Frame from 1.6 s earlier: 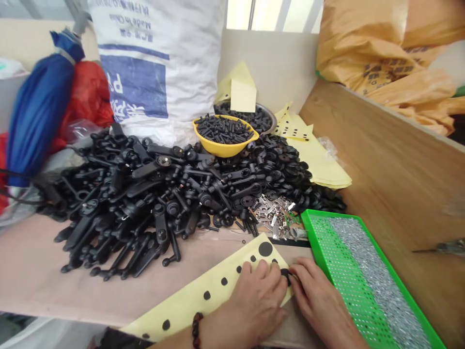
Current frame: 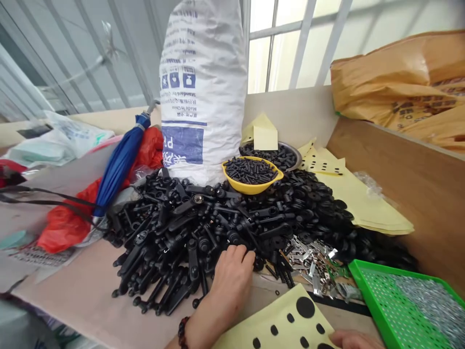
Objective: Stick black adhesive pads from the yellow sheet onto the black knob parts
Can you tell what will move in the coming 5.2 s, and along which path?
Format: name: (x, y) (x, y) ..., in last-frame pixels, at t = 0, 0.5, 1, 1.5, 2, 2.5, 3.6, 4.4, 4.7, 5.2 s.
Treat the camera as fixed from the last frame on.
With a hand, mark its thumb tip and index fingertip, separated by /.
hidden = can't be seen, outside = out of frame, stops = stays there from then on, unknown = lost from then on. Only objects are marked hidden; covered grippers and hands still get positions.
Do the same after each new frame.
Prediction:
black plastic knob part: hidden hidden (284, 301) (292, 324) (293, 327) (292, 328) (293, 328) (293, 331) (293, 327) (299, 332)
black round adhesive pad: hidden hidden (325, 328) (308, 330) (307, 331) (305, 333) (304, 332) (308, 340) (308, 336) (306, 332)
left hand: (245, 264)/(252, 258) (255, 239)/(256, 242) (276, 303)/(282, 291) (290, 334)/(302, 333) (291, 328)/(308, 342) (291, 328)/(304, 346) (297, 332)/(309, 331) (305, 336)/(308, 336) (308, 331)/(309, 332) (312, 334)/(308, 329)

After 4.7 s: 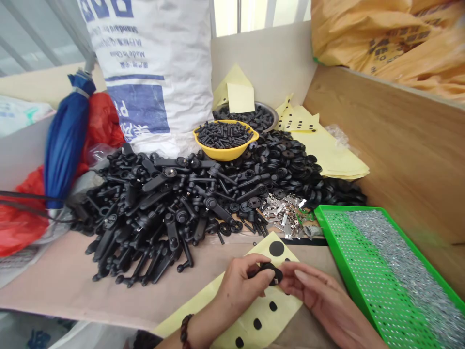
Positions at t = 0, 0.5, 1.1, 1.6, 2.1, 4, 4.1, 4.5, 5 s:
black plastic knob part: hidden hidden hidden hidden hidden (232, 223) (248, 242) (262, 261) (256, 254)
black round adhesive pad: (276, 248) (276, 248) (276, 248) (279, 258) (280, 257) hidden hidden (274, 270) (281, 268)
left hand: (275, 272)/(276, 272) (277, 275)/(276, 270) (251, 295)/(258, 283) (270, 275)/(274, 268) (271, 275)/(276, 266) (232, 223)/(228, 201) (244, 239)/(234, 222) (247, 269)/(248, 270) (248, 263)/(262, 244)
right hand: (296, 269)/(282, 266) (277, 271)/(258, 266) (284, 253)/(274, 252) (285, 259)/(279, 259) (287, 259)/(279, 256) unknown

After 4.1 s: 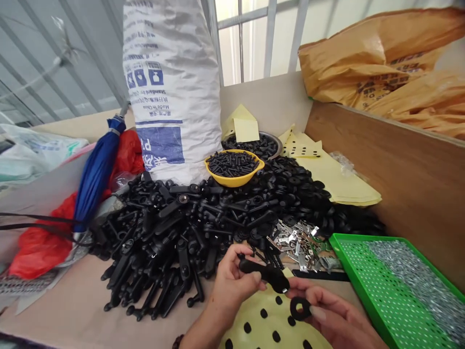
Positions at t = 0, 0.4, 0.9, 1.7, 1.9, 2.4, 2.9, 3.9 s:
black plastic knob part: (263, 272) (280, 297) (272, 287) (278, 303) (277, 303) (278, 305) (278, 307) (276, 310)
left hand: (258, 269)/(248, 250) (263, 305)/(265, 306) (265, 297)/(278, 276) (268, 318)/(291, 310) (272, 320)/(290, 321) (277, 323)/(292, 320) (280, 318)/(294, 322) (284, 317)/(290, 315)

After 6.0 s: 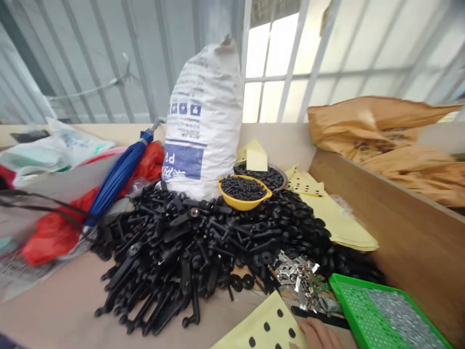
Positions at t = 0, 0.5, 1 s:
yellow backing sheet with small black dots: (260, 330) (272, 314) (297, 283)

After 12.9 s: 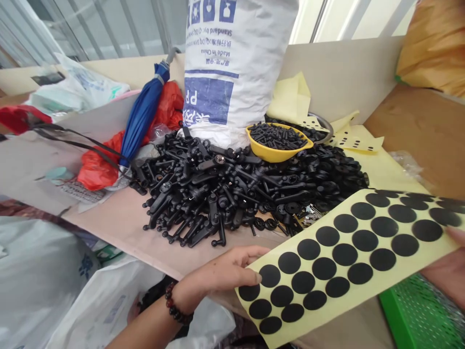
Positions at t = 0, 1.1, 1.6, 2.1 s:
yellow sheet full of black round pads: (349, 252) (338, 260) (344, 258) (356, 234)
left hand: (270, 287)/(286, 263) (267, 269)/(284, 260) (271, 270)/(287, 260) (310, 270)/(331, 263)

